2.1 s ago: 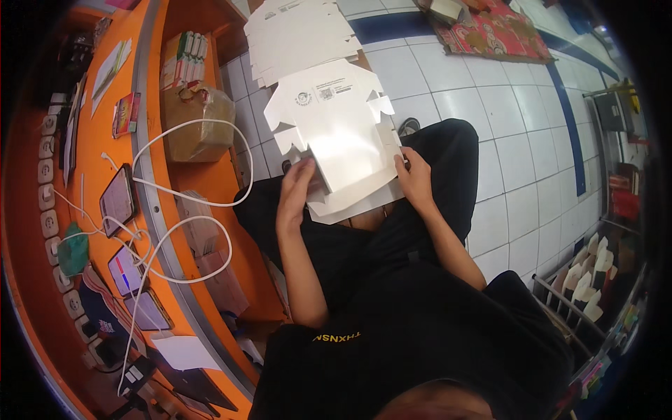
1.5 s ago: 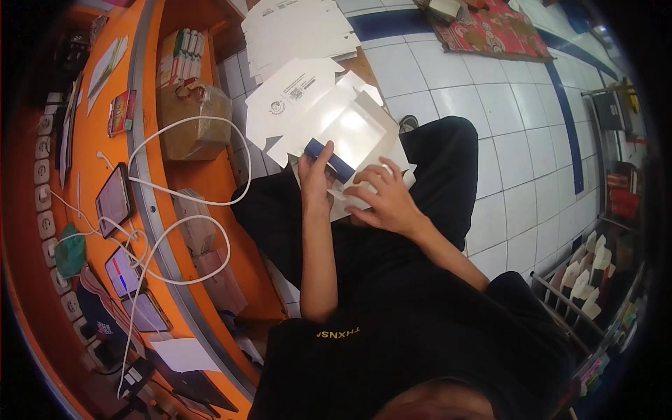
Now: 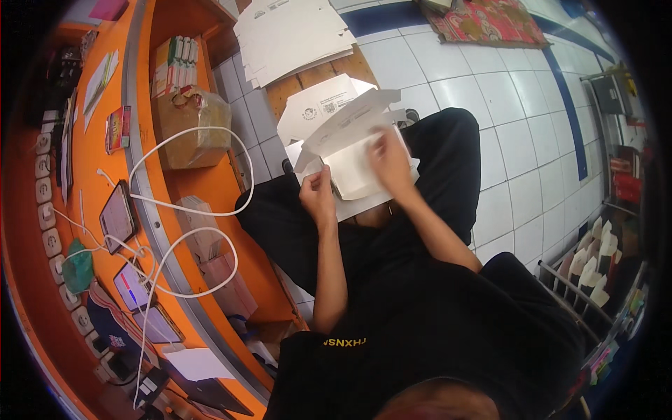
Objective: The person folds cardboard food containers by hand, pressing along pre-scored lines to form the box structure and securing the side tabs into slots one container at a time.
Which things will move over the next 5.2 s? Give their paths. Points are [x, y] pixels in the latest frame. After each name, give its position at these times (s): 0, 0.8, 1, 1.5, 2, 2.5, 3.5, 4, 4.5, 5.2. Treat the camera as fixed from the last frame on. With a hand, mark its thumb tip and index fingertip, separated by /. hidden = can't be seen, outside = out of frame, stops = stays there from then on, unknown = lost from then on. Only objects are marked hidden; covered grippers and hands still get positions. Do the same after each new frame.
white and blue cardboard food box: [346, 147] [342, 157] [337, 165] outside hidden hidden hidden hidden hidden hidden
white and blue cardboard food box: [320, 105] [320, 105] [320, 105] [320, 105] [346, 143] [349, 141] [340, 133] [339, 132] [337, 137] [321, 129]
left hand: [326, 167]/[324, 173] [370, 152]/[375, 157] [365, 148]/[372, 149] [305, 172]/[292, 173] [338, 189]/[300, 184] [325, 191]/[309, 181] [371, 145]/[372, 142] [371, 159]/[366, 143] [335, 163]/[333, 159] [334, 153]/[332, 153]
right hand: [372, 144]/[376, 128] [375, 151]/[379, 149] [371, 152]/[371, 145] [445, 75]/[453, 72] [396, 159]/[401, 140] [403, 146]/[404, 136] [407, 167]/[408, 156] [393, 154]/[395, 148] [400, 155]/[400, 145] [365, 179]/[371, 178]

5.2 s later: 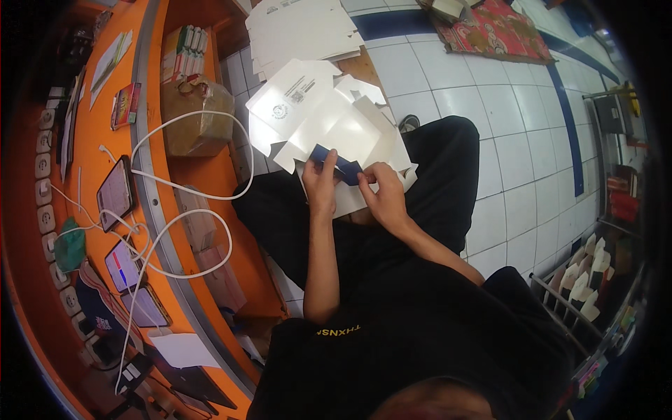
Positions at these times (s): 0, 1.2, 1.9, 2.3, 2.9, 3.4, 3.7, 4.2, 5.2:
white and blue cardboard food box: [320, 126] [350, 143] [357, 150] [350, 145] [339, 163] outside hidden hidden hidden
white and blue cardboard food box: [362, 90] [362, 90] [362, 90] [362, 90] [362, 90] [362, 90] [345, 139] [339, 140] [345, 132]
left hand: [331, 151]/[329, 152] [312, 166]/[312, 165] [321, 169]/[318, 170] [352, 157]/[339, 155] [369, 149]/[377, 154] [283, 172]/[275, 168] [322, 185]/[297, 182] [329, 185]/[317, 176] [374, 152]/[369, 141]
right hand: [360, 178]/[366, 177] [338, 185]/[334, 168] [327, 183]/[326, 165] [390, 123]/[393, 122] [377, 153]/[383, 147] [474, 41]/[467, 49] [385, 162]/[406, 139] [382, 163]/[387, 151] [403, 169]/[406, 163]

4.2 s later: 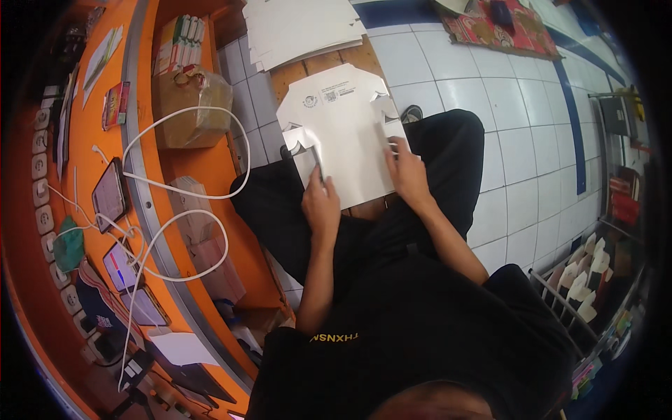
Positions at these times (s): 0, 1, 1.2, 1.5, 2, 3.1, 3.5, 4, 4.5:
white and blue cardboard food box: [338, 134] [342, 127] [350, 129] [352, 128] [342, 128] [358, 126] [362, 123] [354, 137] [348, 145]
left hand: [329, 178]/[316, 168] [375, 144]/[371, 132] [385, 150]/[380, 137] [370, 153]/[366, 135] [329, 148]/[328, 147] [306, 146]/[318, 148] [322, 142]/[322, 146] [320, 154]/[319, 159] [382, 154]/[376, 155]
right hand: [384, 155]/[389, 143] [405, 163]/[408, 156] [396, 161]/[396, 152] [395, 152]/[397, 145] [400, 150]/[402, 140] [357, 178]/[360, 172] [346, 173]/[348, 164] [379, 129]/[390, 114] [390, 129]/[394, 134]

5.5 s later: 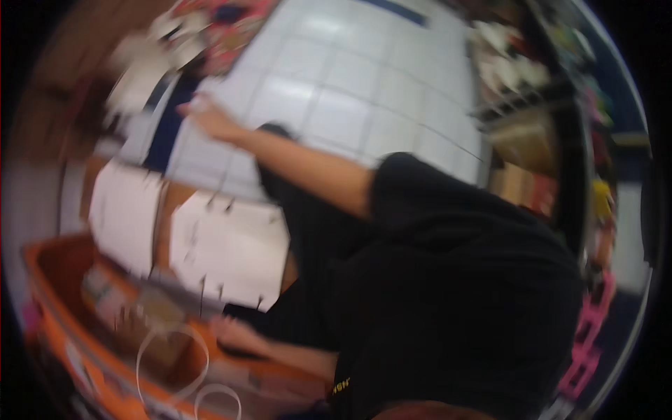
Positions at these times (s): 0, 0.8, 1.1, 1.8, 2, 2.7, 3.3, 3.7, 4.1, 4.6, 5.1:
white and blue cardboard food box: [229, 250] [235, 243] [227, 248] [229, 242] [230, 243] [226, 245] [222, 245] [218, 254] [211, 256] [219, 246] [231, 235]
left hand: [221, 301]/[220, 304] [248, 282]/[235, 290] [237, 293]/[232, 290] [262, 258]/[236, 268] [255, 236]/[243, 239] [256, 226]/[245, 223] [221, 291]/[225, 289] [230, 274]/[231, 271] [225, 270]/[227, 267] [222, 282]/[228, 271] [228, 279]/[233, 275]
right hand: [184, 131]/[197, 120] [271, 215]/[258, 194] [265, 220]/[256, 194] [267, 244]/[254, 228] [267, 230]/[254, 217] [268, 228]/[262, 222] [268, 216]/[264, 209] [258, 231]/[249, 216] [263, 276]/[257, 272] [263, 269]/[259, 265] [259, 273]/[251, 268]

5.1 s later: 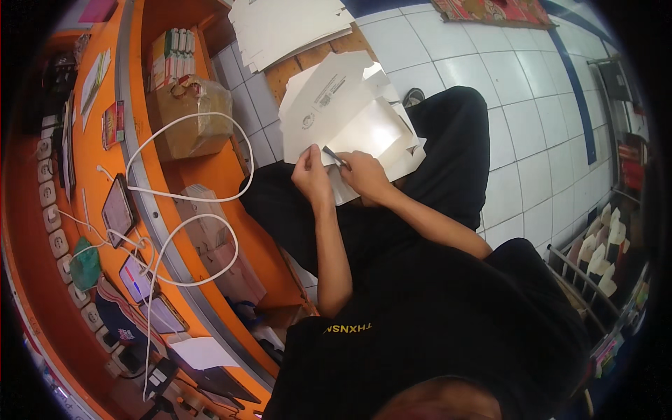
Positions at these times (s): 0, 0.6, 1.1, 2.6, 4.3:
white and blue cardboard food box: [346, 118] [350, 127] [340, 137] hidden hidden
white and blue cardboard food box: hidden [320, 79] [320, 79] [339, 126] [337, 121]
left hand: [312, 146]/[316, 147] [328, 146]/[316, 151] [369, 133]/[376, 137] [345, 172]/[325, 157] [377, 145]/[371, 129]
right hand: [341, 168]/[338, 158] [382, 85]/[385, 83] [377, 125]/[379, 125] [384, 147]/[386, 122] [390, 141]/[391, 132]

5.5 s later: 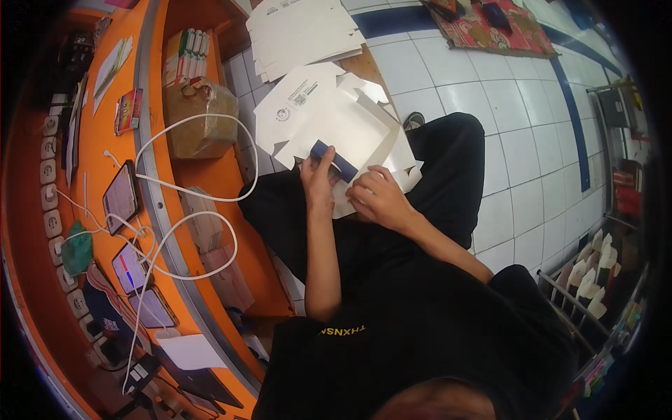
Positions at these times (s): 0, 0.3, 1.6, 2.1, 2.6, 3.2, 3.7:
white and blue cardboard food box: [328, 124] [329, 117] [357, 150] [343, 148] [342, 157] hidden hidden
white and blue cardboard food box: hidden hidden [335, 98] [335, 98] [335, 98] [344, 145] [346, 140]
left hand: [330, 147]/[324, 145] [342, 150]/[335, 146] [327, 169]/[326, 178] [378, 152]/[374, 154] [366, 148]/[371, 149] [322, 182]/[298, 181] [340, 187]/[323, 169]
right hand: [357, 196]/[354, 187] [359, 172]/[364, 169] [385, 130]/[396, 117] [385, 136]/[386, 137] [376, 154]/[373, 147] [395, 153]/[412, 132] [391, 167]/[391, 143]

